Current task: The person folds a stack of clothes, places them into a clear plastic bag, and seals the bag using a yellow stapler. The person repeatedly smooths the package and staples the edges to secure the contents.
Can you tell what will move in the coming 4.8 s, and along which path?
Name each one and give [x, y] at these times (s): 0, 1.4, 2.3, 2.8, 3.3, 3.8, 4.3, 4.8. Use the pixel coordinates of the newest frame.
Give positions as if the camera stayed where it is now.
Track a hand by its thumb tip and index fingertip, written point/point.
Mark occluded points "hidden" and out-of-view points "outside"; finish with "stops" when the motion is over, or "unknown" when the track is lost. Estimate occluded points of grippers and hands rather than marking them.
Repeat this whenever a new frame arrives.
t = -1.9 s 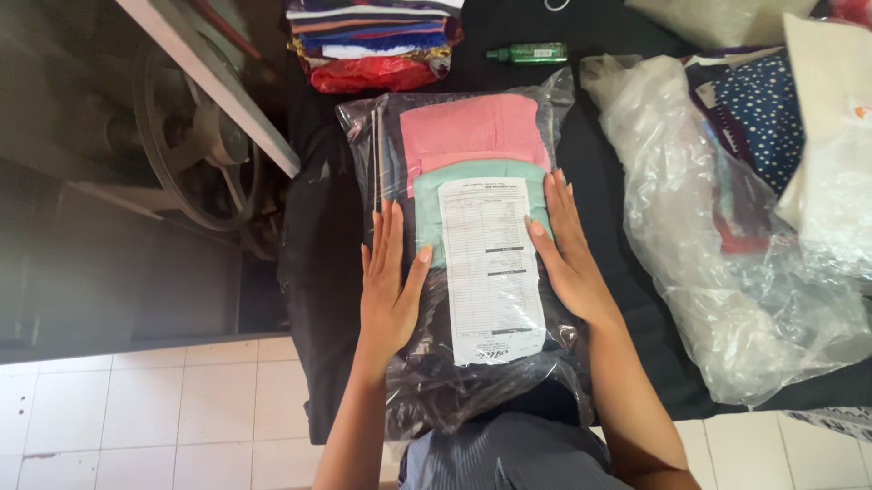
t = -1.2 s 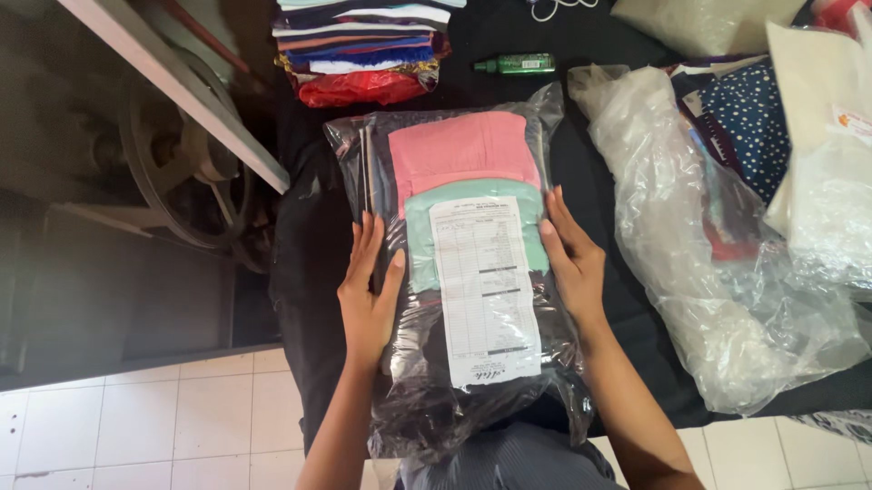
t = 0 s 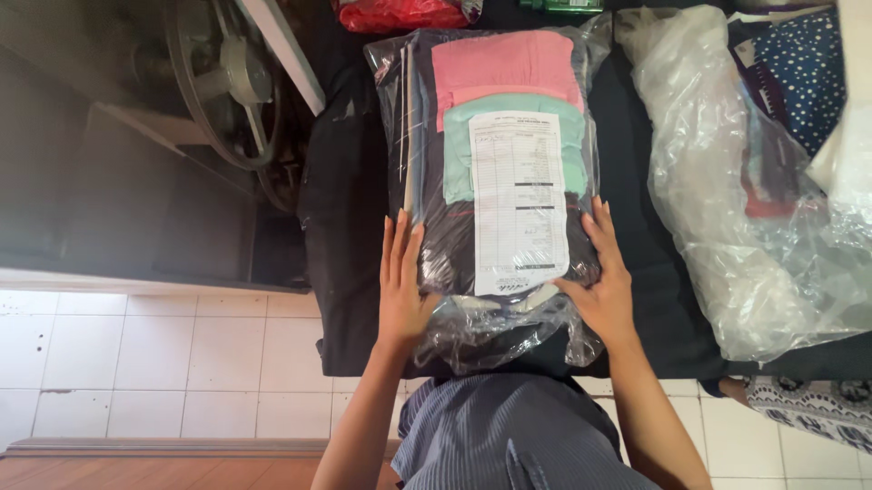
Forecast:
clear plastic bag of folded clothes with receipt: [493, 188] [492, 213] [490, 213] [502, 218] [535, 198] stops
yellow stapler: hidden hidden hidden outside outside outside [749, 219] [676, 270]
left hand: [432, 288]/[419, 224] [453, 366]/[404, 312] [446, 358]/[409, 318] [435, 365]/[405, 322] [762, 273]/[741, 210] [825, 198]/[799, 137] [715, 244]/[709, 181] [657, 323]/[635, 251]
right hand: [551, 281]/[584, 215] [534, 347]/[593, 300] [530, 357]/[583, 314] [572, 367]/[595, 311] [791, 233]/[838, 181] outside [728, 245]/[752, 186] [650, 293]/[686, 240]

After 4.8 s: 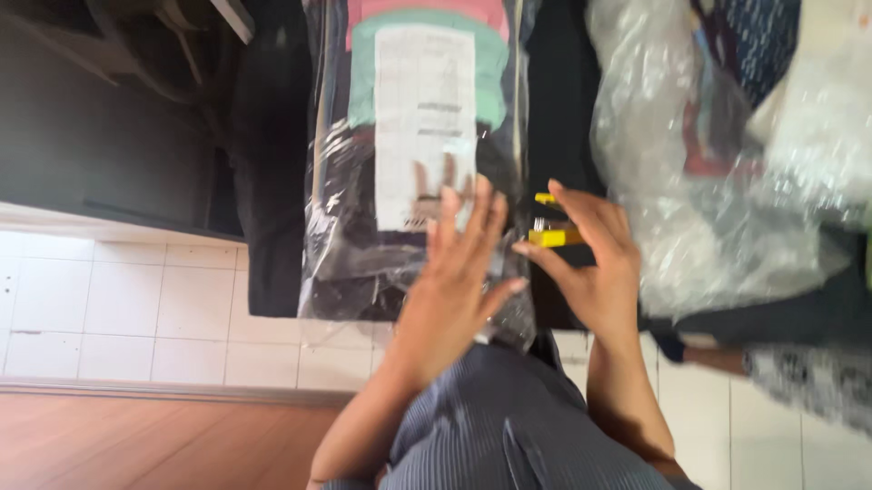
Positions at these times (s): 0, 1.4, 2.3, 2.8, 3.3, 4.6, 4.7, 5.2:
clear plastic bag of folded clothes with receipt: [416, 150] [404, 199] [389, 210] [388, 204] [390, 201] [392, 182] [390, 180] [387, 177]
yellow stapler: [552, 226] [538, 262] stops
left hand: [520, 280]/[495, 199] [346, 333]/[368, 298] [349, 334]/[369, 311] [335, 355]/[353, 322] [345, 314]/[358, 296] [385, 283]/[387, 282] [387, 279]/[386, 278] [387, 291]/[390, 278]
right hand: [525, 251]/[559, 192] [401, 339]/[404, 319] [402, 340]/[400, 340] [428, 343]/[411, 328] [442, 316]/[436, 300] [488, 292]/[490, 290] [422, 319]/[424, 314] [422, 281]/[418, 278]

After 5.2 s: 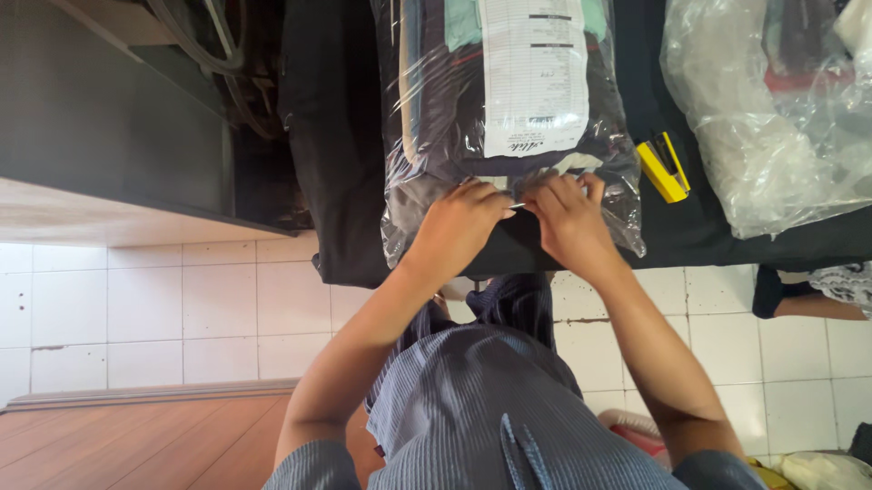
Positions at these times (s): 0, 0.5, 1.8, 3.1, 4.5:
left hand: [507, 214]/[507, 201] [493, 213]/[506, 192] [499, 203]/[501, 196] [489, 200]/[492, 191] [477, 247]/[491, 215]
right hand: [532, 205]/[531, 201] [535, 206]/[530, 202] [520, 205]/[518, 196] [521, 207]/[515, 195] [507, 197]/[505, 190]

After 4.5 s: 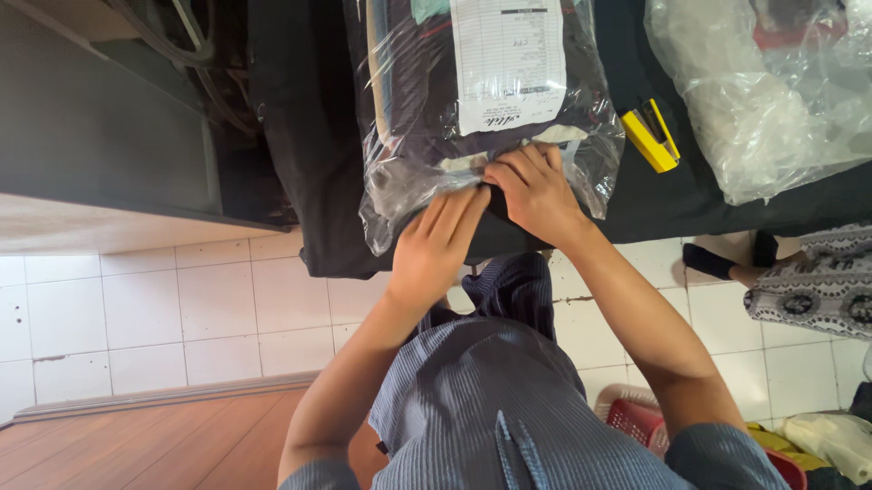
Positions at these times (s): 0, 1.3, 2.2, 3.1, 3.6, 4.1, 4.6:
clear plastic bag of folded clothes with receipt: [484, 82] [471, 73] [472, 72] [470, 63] [470, 73] stops
yellow stapler: [651, 136] [651, 136] [651, 136] [589, 236] [503, 201] [502, 201] [496, 203]
left hand: [465, 231]/[477, 197] [468, 184]/[472, 168] [468, 184]/[476, 168] [469, 169]/[470, 163] [460, 181]/[468, 162] stops
right hand: [493, 178]/[490, 170] [500, 187]/[499, 171] [502, 177]/[499, 171] [613, 238]/[575, 203] [513, 168]/[483, 188] [502, 164]/[481, 187] [504, 167]/[479, 185]

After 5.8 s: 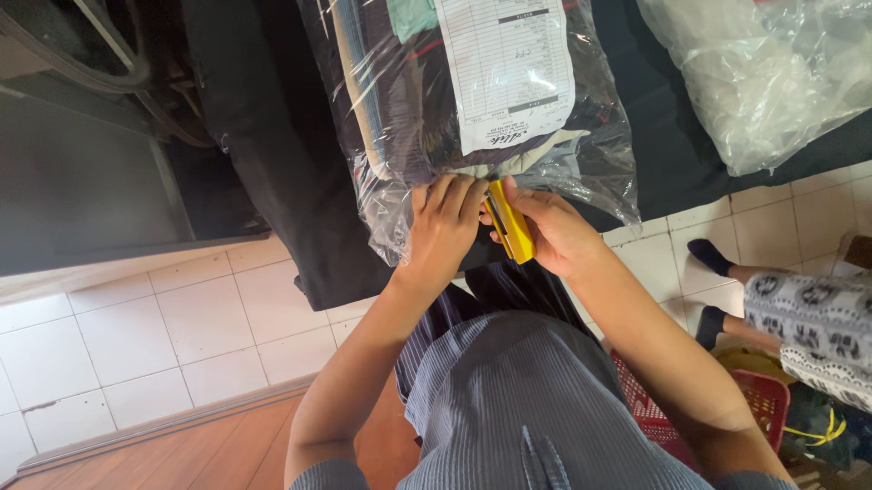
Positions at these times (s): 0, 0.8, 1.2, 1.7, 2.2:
clear plastic bag of folded clothes with receipt: [470, 88] [475, 91] [474, 88] [463, 56] [473, 37]
yellow stapler: [508, 222] [512, 220] [527, 238] [550, 242] [585, 201]
left hand: [473, 204]/[478, 181] [470, 202]/[483, 168] [470, 205]/[486, 176] [492, 212]/[495, 185] [555, 238]/[528, 182]
right hand: [514, 181]/[489, 198] [500, 181]/[488, 199] [537, 199]/[502, 216] [546, 222]/[525, 211] [552, 191]/[579, 126]

